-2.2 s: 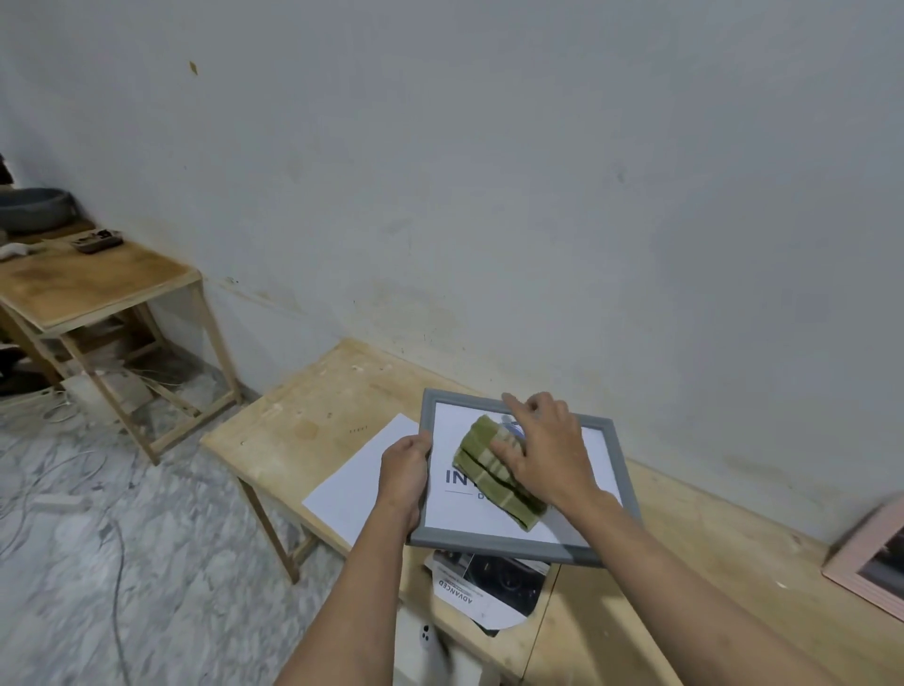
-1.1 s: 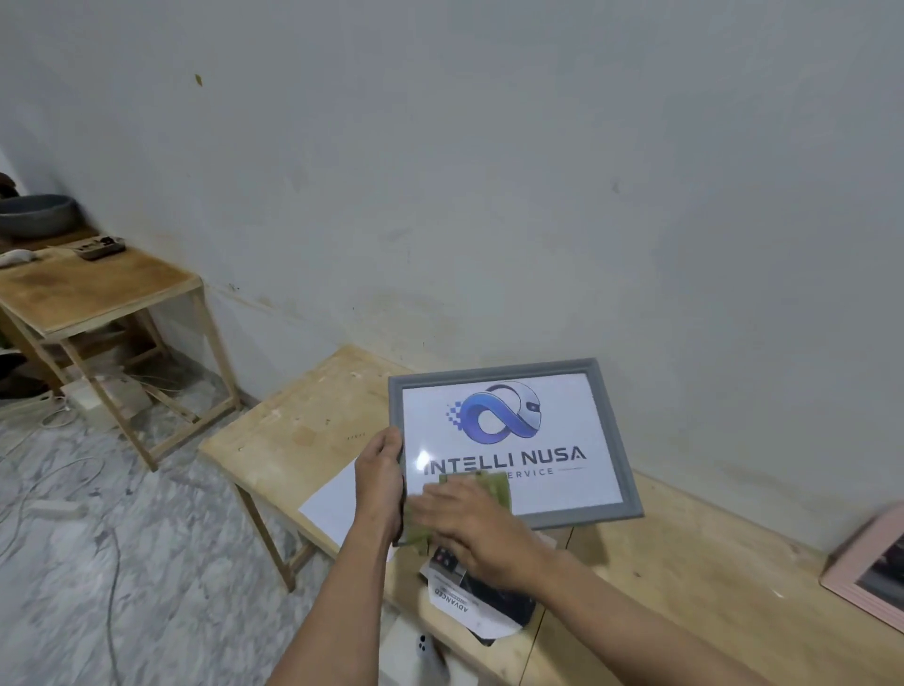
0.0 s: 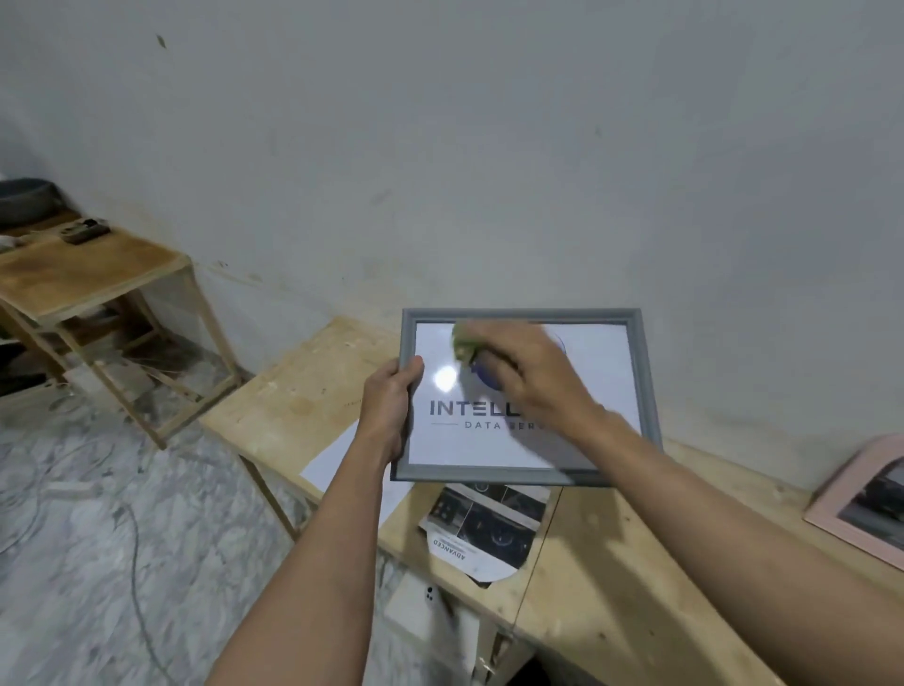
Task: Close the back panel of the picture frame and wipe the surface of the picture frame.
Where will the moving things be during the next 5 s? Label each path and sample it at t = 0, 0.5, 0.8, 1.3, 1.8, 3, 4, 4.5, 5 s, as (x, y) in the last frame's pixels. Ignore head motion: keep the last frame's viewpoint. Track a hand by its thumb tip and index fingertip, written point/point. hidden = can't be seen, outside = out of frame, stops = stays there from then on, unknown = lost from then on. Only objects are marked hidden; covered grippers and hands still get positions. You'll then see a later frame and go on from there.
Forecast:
gray picture frame with logo: (523, 395) (497, 397) (507, 374) (488, 375) (520, 391) (467, 374) (453, 410) (562, 384) (693, 399)
green striped cloth: (476, 344) (479, 435) (581, 286) (538, 432) (463, 317) (536, 383) (539, 399) stops
left hand: (423, 362)/(429, 369) (400, 379)/(406, 387) (403, 344)/(406, 355) (405, 360)/(408, 373) (422, 373)/(420, 390) (406, 366)/(408, 373) (401, 400)/(405, 409) (495, 369)/(493, 369) (603, 385)/(601, 376)
right hand: (494, 352)/(465, 341) (486, 431)/(463, 427) (561, 300)/(549, 299) (512, 436)/(496, 426) (478, 310)/(456, 296) (547, 367)/(532, 363) (534, 393)/(532, 398) (654, 375)/(646, 377) (798, 442)/(799, 440)

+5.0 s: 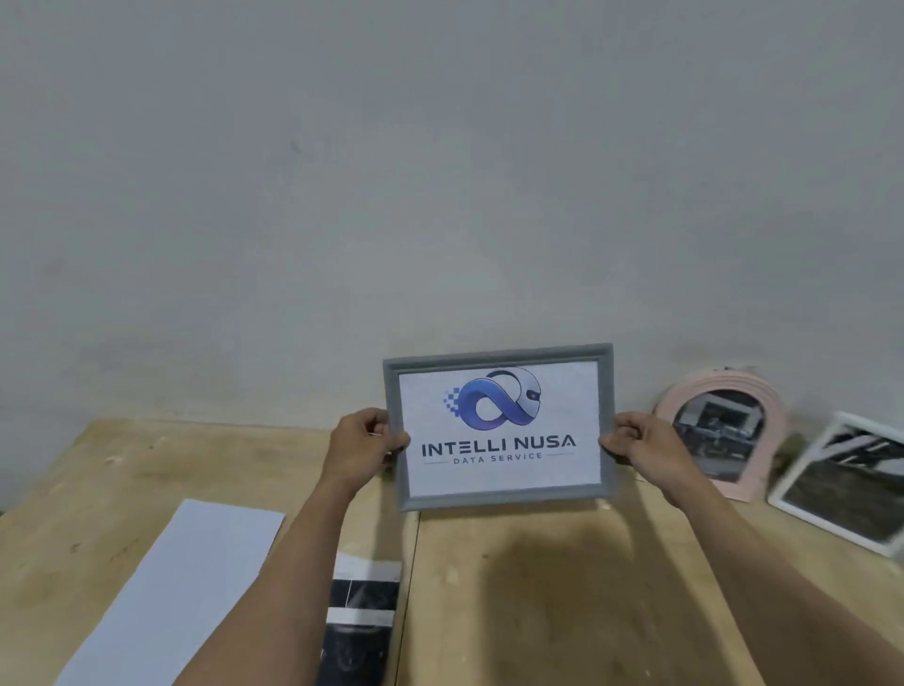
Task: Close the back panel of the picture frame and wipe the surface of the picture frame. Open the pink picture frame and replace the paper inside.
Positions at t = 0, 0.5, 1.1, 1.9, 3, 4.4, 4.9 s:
gray picture frame with logo: (500, 427) (521, 426) (523, 436) (511, 428) stops
pink arched picture frame: (720, 431) (720, 431) (720, 431) (713, 433) (650, 523) (573, 653) (607, 677)
brown arched back panel: hidden hidden hidden hidden (672, 524) (558, 639) (717, 662)
arched photo paper with white back: (718, 434) (718, 434) (718, 434) (713, 436) hidden outside (585, 671)
left hand: (407, 443)/(401, 433) (447, 427)/(444, 417) (454, 428)/(445, 418) (664, 396)/(664, 394) (598, 482)/(612, 482) (471, 605)/(483, 607) (617, 616)/(626, 615)
right hand: (603, 438)/(603, 435) (604, 431)/(604, 431) (602, 446)/(604, 443) (774, 442)/(776, 432) (751, 538)/(746, 528) (689, 656)/(670, 668) (826, 678)/outside

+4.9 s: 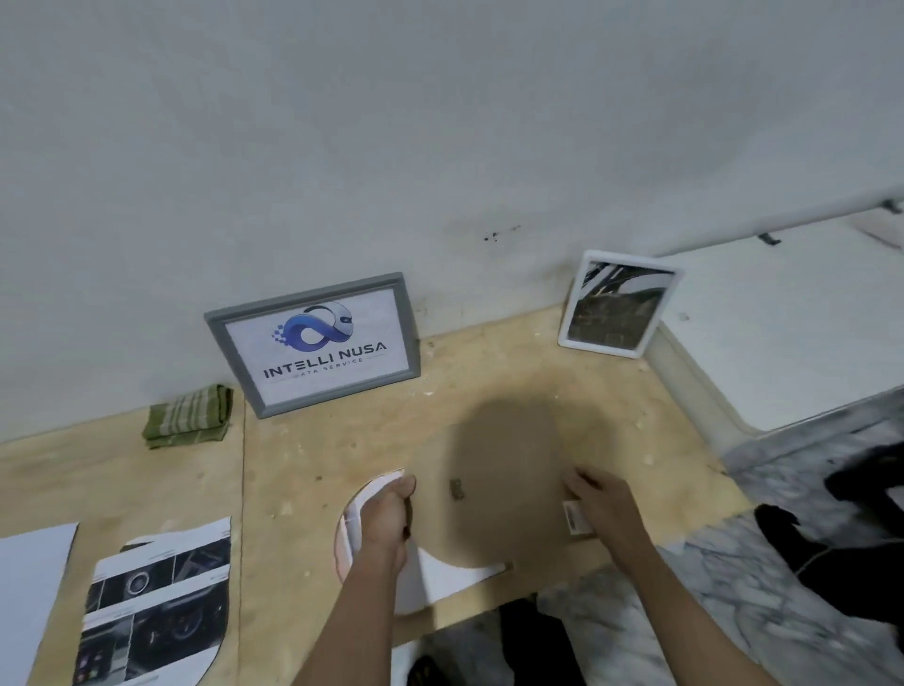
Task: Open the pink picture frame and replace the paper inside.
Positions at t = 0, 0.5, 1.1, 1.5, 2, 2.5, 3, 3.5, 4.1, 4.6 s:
brown arched back panel: (494, 491) (597, 475) (594, 481) (594, 481) (594, 481) hidden hidden hidden hidden hidden
arched photo paper with white back: (412, 549) (412, 549) (412, 549) (421, 534) (442, 499) (269, 505) outside outside stops
arched car brochure cutout: (155, 605) (155, 605) (155, 605) (155, 605) (155, 605) (155, 605) (155, 605) (155, 605) (163, 630) (198, 593)
left hand: (416, 488)/(421, 485) (522, 481)/(526, 484) (370, 529)/(375, 530) (354, 545)/(355, 556) (367, 538)/(370, 542) (186, 586)/(187, 584) outside outside outside outside
right hand: (568, 469)/(558, 481) (665, 467)/(661, 459) (493, 502)/(495, 511) (477, 519)/(476, 518) (496, 488)/(495, 492) (316, 465)/(315, 465) (8, 561)/outside (12, 568)/(9, 564) (188, 554)/(193, 543) (245, 524)/(245, 527)

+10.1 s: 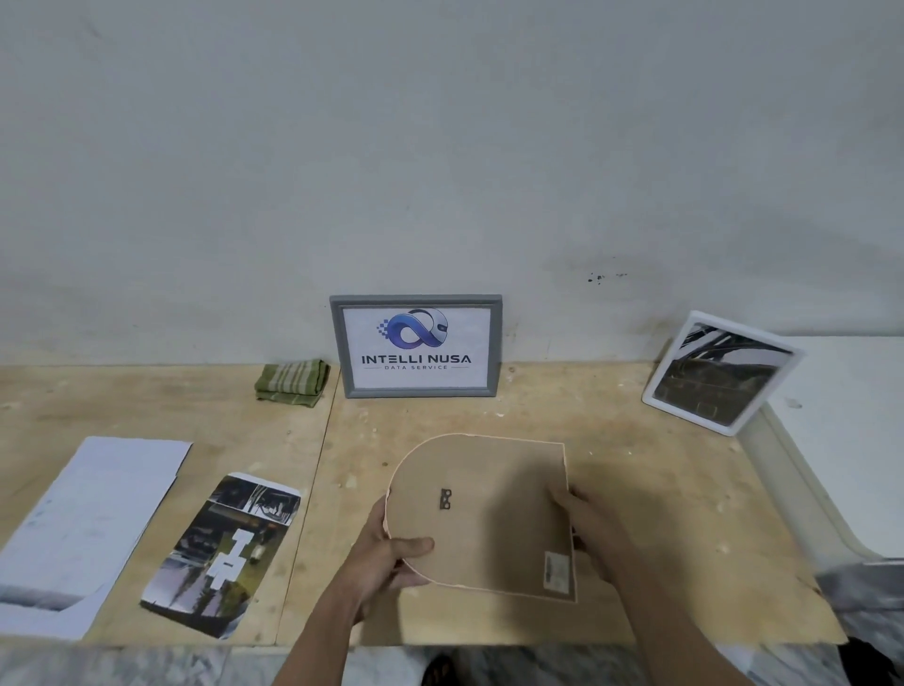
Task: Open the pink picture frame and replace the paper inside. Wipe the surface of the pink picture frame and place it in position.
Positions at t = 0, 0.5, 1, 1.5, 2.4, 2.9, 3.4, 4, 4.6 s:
green striped cloth: (292, 382) (292, 382) (292, 382) (292, 382) (287, 380) (288, 373) (230, 424) (171, 452) (210, 349)
pink arched picture frame: (483, 515) (536, 514) (502, 468) (355, 482) (195, 448) (201, 438) (143, 414) (103, 434) (114, 442)
brown arched back panel: (483, 515) (545, 516) (511, 477) hidden hidden hidden hidden hidden hidden
arched car brochure cutout: hidden hidden hidden (366, 463) (225, 465) (231, 461) (197, 415) (180, 417) (187, 421)
left hand: (433, 542)/(417, 498) (467, 503)/(457, 512) (420, 463)/(410, 481) (280, 519)/(298, 506) (126, 473)/(142, 468) (136, 457)/(151, 453) (72, 435)/(70, 427) (20, 443)/(26, 428) (19, 452)/(47, 434)
right hand: (547, 487)/(541, 491) (575, 495)/(576, 473) (542, 441)/(545, 444) (407, 443)/(428, 424) (266, 384)/(282, 370) (272, 351)/(262, 354) (208, 419)/(179, 415) (140, 456)/(95, 457) (109, 401)/(115, 381)

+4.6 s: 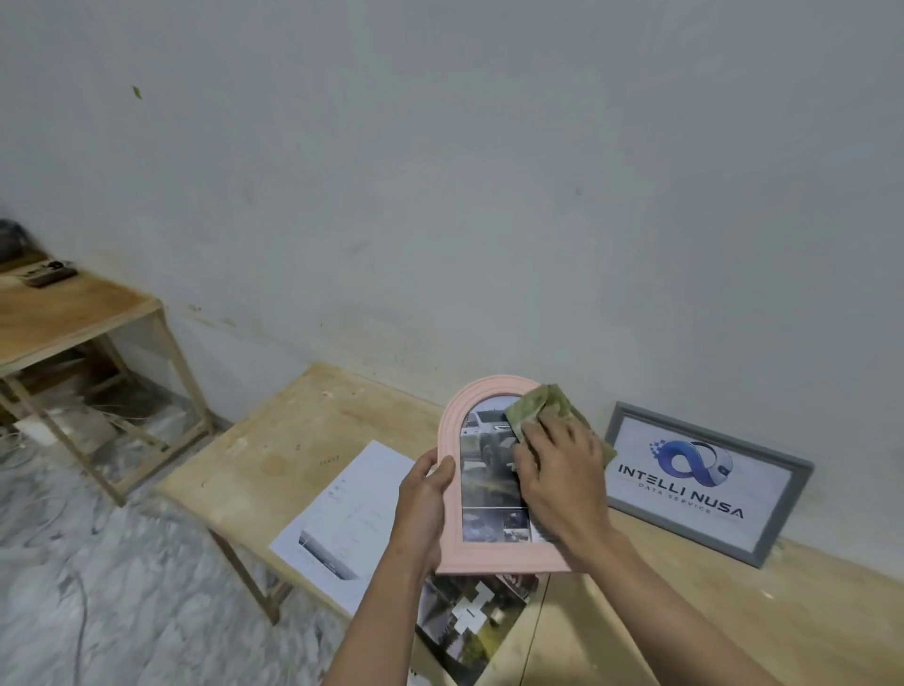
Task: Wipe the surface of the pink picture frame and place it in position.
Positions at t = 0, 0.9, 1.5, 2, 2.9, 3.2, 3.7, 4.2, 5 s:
green striped cloth: (551, 420) (501, 535) (461, 515) (518, 456) (434, 500) (471, 337) (480, 311) (458, 483) (421, 465)
pink arched picture frame: (506, 475) (482, 471) (469, 454) (450, 429) (456, 433) (477, 418) (474, 431) (444, 421) (456, 424)
arched car brochure cutout: (501, 470) (480, 466) (467, 450) (449, 425) (454, 429) (476, 417) (472, 426) (444, 415) (454, 418)
left hand: (451, 456)/(459, 448) (419, 457)/(417, 453) (410, 437)/(411, 434) (393, 425)/(397, 418) (390, 418)/(404, 415) (402, 403)/(416, 398) (394, 410)/(407, 403) (380, 417)/(390, 410) (376, 408)/(397, 414)
right hand: (524, 444)/(519, 428) (499, 543)/(466, 529) (469, 522)/(439, 508) (507, 484)/(483, 451) (445, 503)/(414, 496) (470, 365)/(439, 345) (478, 345)/(444, 322) (453, 508)/(422, 484) (413, 502)/(382, 497)

